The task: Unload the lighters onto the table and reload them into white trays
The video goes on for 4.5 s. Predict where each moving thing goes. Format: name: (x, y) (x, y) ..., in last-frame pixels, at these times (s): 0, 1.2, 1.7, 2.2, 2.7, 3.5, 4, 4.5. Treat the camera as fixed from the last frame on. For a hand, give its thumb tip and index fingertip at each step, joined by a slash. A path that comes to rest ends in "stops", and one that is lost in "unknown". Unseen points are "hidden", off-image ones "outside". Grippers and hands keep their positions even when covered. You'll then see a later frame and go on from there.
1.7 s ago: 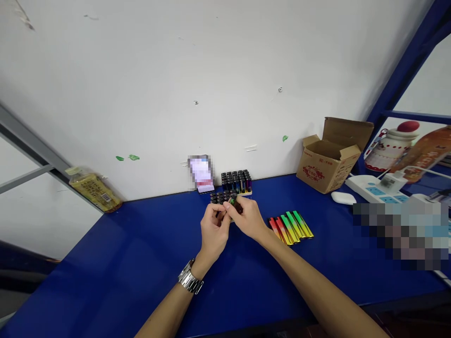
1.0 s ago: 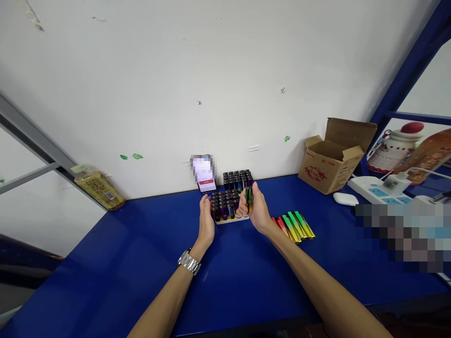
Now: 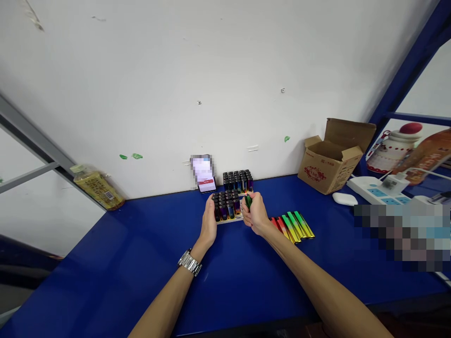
green and yellow lighter: (249, 202) (240, 204) (239, 212) stops
red and yellow lighter: (276, 224) (276, 224) (276, 224) (276, 224) (254, 208) (253, 208) (256, 189) (258, 212)
red and yellow lighter: (283, 227) (283, 227) (283, 227) (283, 227) (259, 207) hidden hidden hidden
green and yellow lighter: (291, 228) (291, 228) (291, 228) (274, 212) (263, 202) hidden hidden hidden
right hand: (248, 195)/(248, 207) (242, 195)/(241, 196) (235, 208)/(246, 216) (264, 224)/(266, 205) (252, 212)/(255, 196) (256, 212)/(258, 215) (256, 199)/(261, 194) (255, 200)/(258, 215)

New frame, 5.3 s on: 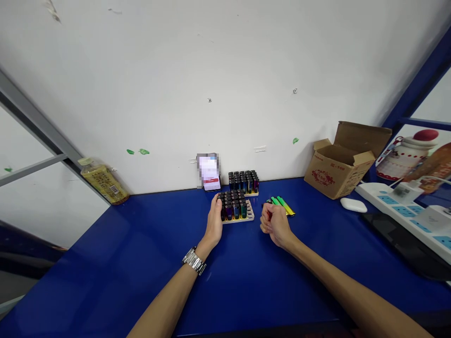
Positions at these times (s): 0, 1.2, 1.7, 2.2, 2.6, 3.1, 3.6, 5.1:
red and yellow lighter: (267, 204) (264, 201) (259, 192) (249, 194) stops
red and yellow lighter: hidden hidden hidden hidden hidden (260, 203) (270, 203) (271, 207)
right hand: (263, 206)/(269, 219) (263, 197)/(267, 200) (257, 192)/(257, 199) (246, 195)/(247, 199) (255, 200)/(256, 199) (258, 204)/(263, 209) (267, 190)/(265, 202) (258, 204)/(269, 217)

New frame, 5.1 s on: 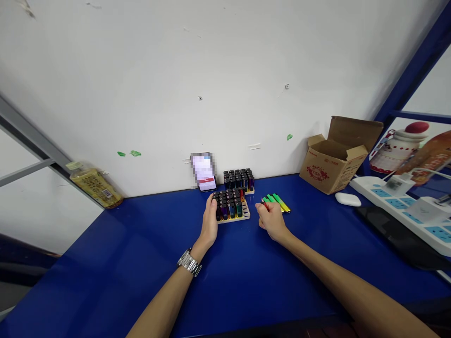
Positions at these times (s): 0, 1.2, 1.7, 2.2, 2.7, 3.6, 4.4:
red and yellow lighter: (266, 205) (265, 204) (264, 204) (255, 196) (249, 198) (245, 199) (243, 200)
green and yellow lighter: (267, 200) (267, 200) (267, 200) hidden hidden hidden (259, 194)
right hand: (252, 202)/(265, 215) (252, 203)/(263, 213) (250, 202)/(265, 213) (253, 198)/(253, 193) (249, 199)/(247, 196) (245, 199)/(244, 203) (255, 196)/(258, 196)

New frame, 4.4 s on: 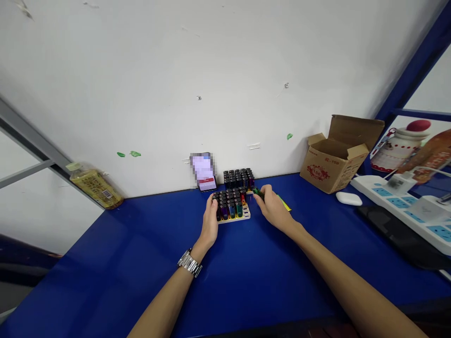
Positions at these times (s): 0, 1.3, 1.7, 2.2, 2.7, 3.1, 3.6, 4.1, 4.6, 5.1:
green and yellow lighter: (259, 193) (259, 202) (259, 202) (258, 202) (256, 193) (249, 200) (244, 200) stops
green and yellow lighter: (277, 204) (277, 204) (277, 204) (277, 204) (277, 204) (277, 204) (273, 200) (271, 197) (261, 197) (262, 196)
left hand: (213, 198)/(215, 191) (214, 198)/(216, 191) (213, 198)/(216, 190) (214, 198)/(216, 191) (213, 198)/(216, 191) (213, 198)/(217, 191) (207, 196)/(213, 191) (183, 166)/(194, 172) (202, 192)/(211, 192) (206, 195)/(215, 193)
right hand: (255, 195)/(258, 196) (258, 194)/(261, 207) (258, 192)/(261, 208) (256, 189)/(257, 207) (255, 191)/(254, 192) (249, 196)/(247, 197) (252, 194)/(252, 196) (268, 198)/(273, 197) (259, 198)/(263, 201) (261, 187)/(259, 198)

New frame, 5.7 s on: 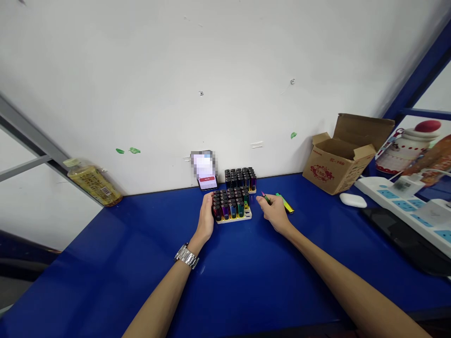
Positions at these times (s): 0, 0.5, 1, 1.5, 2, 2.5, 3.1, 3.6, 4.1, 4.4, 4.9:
green and yellow lighter: (267, 199) (268, 198) (268, 199) (259, 195) (254, 201) (250, 202) (247, 204) stops
green and yellow lighter: (286, 204) (286, 204) (286, 204) (286, 204) (286, 204) (286, 204) (273, 196) (265, 190) (270, 199) stops
right hand: (257, 196)/(269, 206) (259, 196)/(270, 205) (257, 196)/(270, 205) (261, 190)/(254, 195) (250, 202)/(256, 200) (248, 202)/(249, 199) (270, 196)/(276, 196) (259, 192)/(259, 196) (270, 185)/(266, 203) (271, 192)/(271, 205) (268, 195)/(269, 206)

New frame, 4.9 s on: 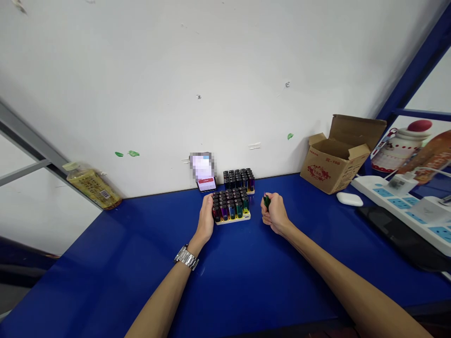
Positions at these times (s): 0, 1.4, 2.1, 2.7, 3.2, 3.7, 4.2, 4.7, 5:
white tray of multicolored lighters: (231, 207) hidden (231, 206) (232, 206) (228, 206) (229, 206) (232, 192) (239, 183) (240, 184)
white tray of mostly blue lighters: (239, 179) (239, 179) (239, 179) (239, 179) (239, 181) (262, 189) (285, 216) (275, 224) (260, 220)
green and yellow lighter: (267, 202) (251, 201) (248, 207) (247, 209) hidden hidden hidden hidden hidden
right hand: (266, 195)/(267, 207) (253, 199)/(251, 198) (251, 207)/(251, 212) (254, 198)/(259, 203) (244, 195)/(248, 170) (265, 203)/(270, 178) (291, 234)/(287, 201) (282, 246)/(275, 209) (266, 239)/(262, 205)

